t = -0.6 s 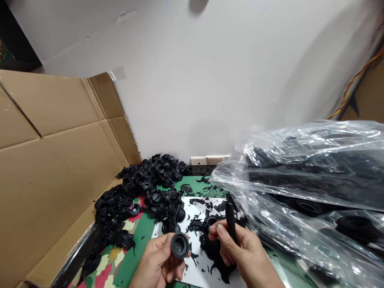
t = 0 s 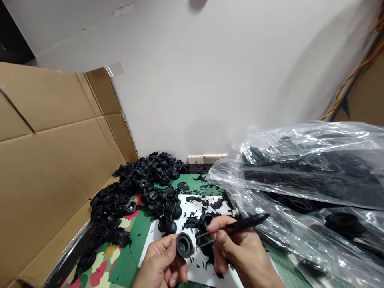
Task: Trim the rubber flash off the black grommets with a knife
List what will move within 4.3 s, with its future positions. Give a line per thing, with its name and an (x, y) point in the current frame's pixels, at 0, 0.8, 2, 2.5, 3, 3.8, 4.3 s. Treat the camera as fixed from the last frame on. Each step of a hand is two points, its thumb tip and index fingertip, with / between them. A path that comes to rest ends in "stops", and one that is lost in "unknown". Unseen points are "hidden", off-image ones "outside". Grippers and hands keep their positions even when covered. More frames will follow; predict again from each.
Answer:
black-handled trimming tool: (237, 226) (220, 247) (210, 228) (213, 226) (213, 225) (230, 237) (240, 239)
black ribbed rubber grommet: (184, 245) (191, 249) (192, 239) (195, 240) (192, 237) (185, 246) (186, 248)
left hand: (180, 236)/(190, 251) (189, 244)/(196, 246) (195, 252)/(192, 228) (199, 249)/(196, 231) (195, 243)/(196, 236) (193, 247)/(193, 245) (186, 248)/(187, 251)
right hand: (213, 225)/(209, 232) (194, 245)/(193, 251) (195, 237)/(199, 247) (199, 236)/(207, 249) (200, 232)/(205, 247) (205, 240)/(204, 237) (216, 229)/(210, 235)

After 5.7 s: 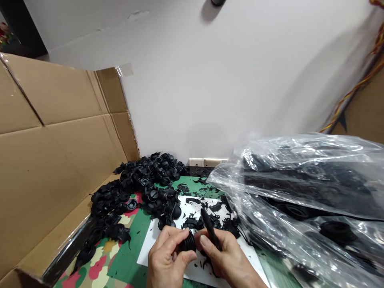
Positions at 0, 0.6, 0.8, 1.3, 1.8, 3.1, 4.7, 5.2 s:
black-handled trimming tool: (211, 232) (213, 226) (214, 225) (215, 227) (216, 228) (233, 229) (203, 238) (306, 230)
black ribbed rubber grommet: (187, 242) (194, 239) (194, 238) (191, 232) (193, 239) (189, 237) (191, 242) (260, 231)
left hand: (196, 248)/(191, 233) (195, 244)/(190, 237) (194, 244)/(192, 237) (190, 216)/(192, 237) (199, 253)/(200, 229) (193, 241)/(191, 237) (195, 243)/(198, 238) (195, 222)/(197, 217)
right hand: (195, 236)/(195, 247) (200, 228)/(204, 243) (199, 227)/(205, 242) (195, 236)/(198, 235) (196, 235)/(204, 244) (209, 230)/(210, 227) (203, 245)/(206, 242) (275, 230)/(278, 234)

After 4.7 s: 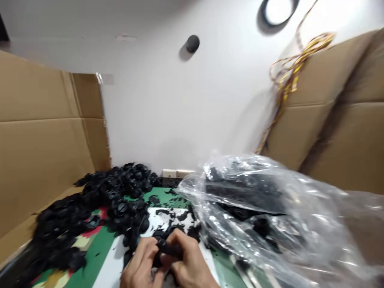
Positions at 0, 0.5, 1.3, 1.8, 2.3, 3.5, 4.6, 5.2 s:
black-handled trimming tool: (170, 250) (246, 231) (247, 237) (215, 238) (205, 233) (203, 225) (174, 239) (187, 231)
black ribbed rubber grommet: (158, 256) (217, 236) hidden hidden hidden hidden hidden hidden
black ribbed rubber grommet: hidden (178, 254) (181, 253) (164, 247) (166, 239) (161, 242) (168, 260) (163, 250)
left hand: (162, 258)/(166, 251) (165, 235)/(167, 231) (176, 260)/(182, 262) (168, 244)/(160, 252) (172, 247)/(160, 254) (163, 240)/(161, 246) (170, 263)/(177, 264) (169, 261)/(168, 244)
right hand: (170, 257)/(173, 254) (226, 233)/(230, 238) (237, 239)/(228, 231) (193, 236)/(194, 236) (187, 230)/(187, 233) (189, 225)/(188, 232) (182, 239)/(180, 248) (181, 232)/(177, 233)

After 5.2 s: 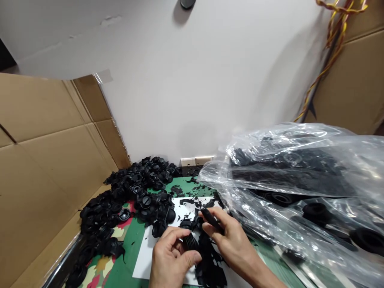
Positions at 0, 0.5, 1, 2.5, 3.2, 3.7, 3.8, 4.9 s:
black-handled trimming tool: (212, 222) (201, 244) (218, 223) (208, 239) (215, 231) (226, 212) (221, 218) (220, 223)
black ribbed rubber grommet: (190, 242) (191, 242) (184, 239) (191, 233) (190, 236) (199, 258) (193, 252) (189, 246)
left hand: (197, 253)/(193, 236) (204, 244)/(198, 234) (183, 228)/(182, 226) (186, 215)/(195, 234) (198, 244)/(199, 224) (215, 274)/(207, 256) (204, 264)/(194, 241) (199, 253)/(190, 241)
right hand: (205, 223)/(202, 224) (204, 241)/(203, 249) (209, 219)/(204, 221) (197, 236)/(190, 229) (198, 229)/(196, 237) (218, 207)/(221, 219) (211, 212)/(210, 220) (212, 213)/(215, 221)

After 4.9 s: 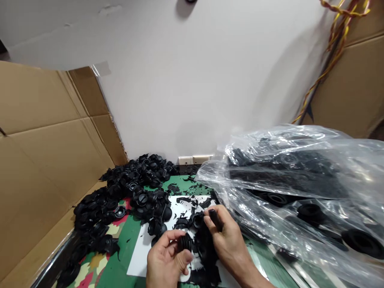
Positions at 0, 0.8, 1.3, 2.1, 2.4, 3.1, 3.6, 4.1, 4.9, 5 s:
black-handled trimming tool: (216, 222) (199, 251) (211, 224) (231, 222) (228, 225) (225, 229) (220, 233) (216, 235) (213, 233) (213, 233)
black ribbed rubber grommet: (185, 244) (183, 240) (184, 243) (175, 239) (177, 242) (179, 243) (180, 241) (186, 238) (183, 241) (183, 240)
left hand: (195, 251)/(186, 239) (192, 244)/(183, 231) (188, 248)/(183, 235) (172, 240)/(177, 229) (173, 241)/(177, 231) (177, 243)/(180, 231) (178, 239)/(179, 230) (189, 248)/(184, 230) (186, 242)/(184, 232) (186, 241)/(184, 232)
right hand: (208, 211)/(211, 219) (195, 243)/(199, 250) (208, 219)/(205, 223) (225, 206)/(204, 224) (211, 211)/(204, 228) (199, 223)/(204, 235) (191, 232)/(199, 244) (187, 243)/(194, 247) (187, 237)/(195, 245) (188, 235)/(195, 244)

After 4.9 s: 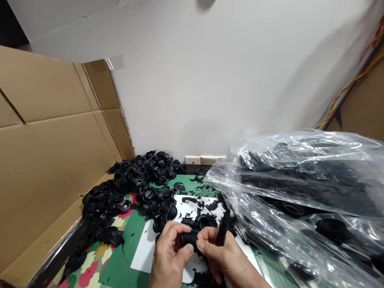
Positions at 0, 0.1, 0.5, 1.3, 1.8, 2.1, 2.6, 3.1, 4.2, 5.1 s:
black-handled trimming tool: (221, 236) (220, 236) (219, 235) (224, 229) (222, 236) (223, 253) (226, 221) (206, 231) (215, 227) (211, 227)
black ribbed rubber grommet: (188, 240) (189, 239) (186, 240) (186, 241) (187, 243) (188, 244) (183, 243) (183, 238) (199, 238) (193, 238)
left hand: (192, 242)/(190, 231) (192, 240)/(190, 231) (188, 236)/(190, 236) (185, 240)/(190, 238) (186, 241)/(191, 240) (187, 243)/(192, 244) (184, 238)/(187, 238) (183, 238)/(185, 233) (196, 250)/(209, 230) (196, 248)/(198, 234)
right hand: (194, 237)/(201, 246) (195, 235)/(201, 245) (193, 234)/(199, 248) (207, 231)/(205, 227) (202, 239)/(200, 238) (207, 239)/(201, 244) (211, 219)/(210, 226) (192, 240)/(196, 247) (201, 228)/(209, 245) (198, 227)/(209, 245)

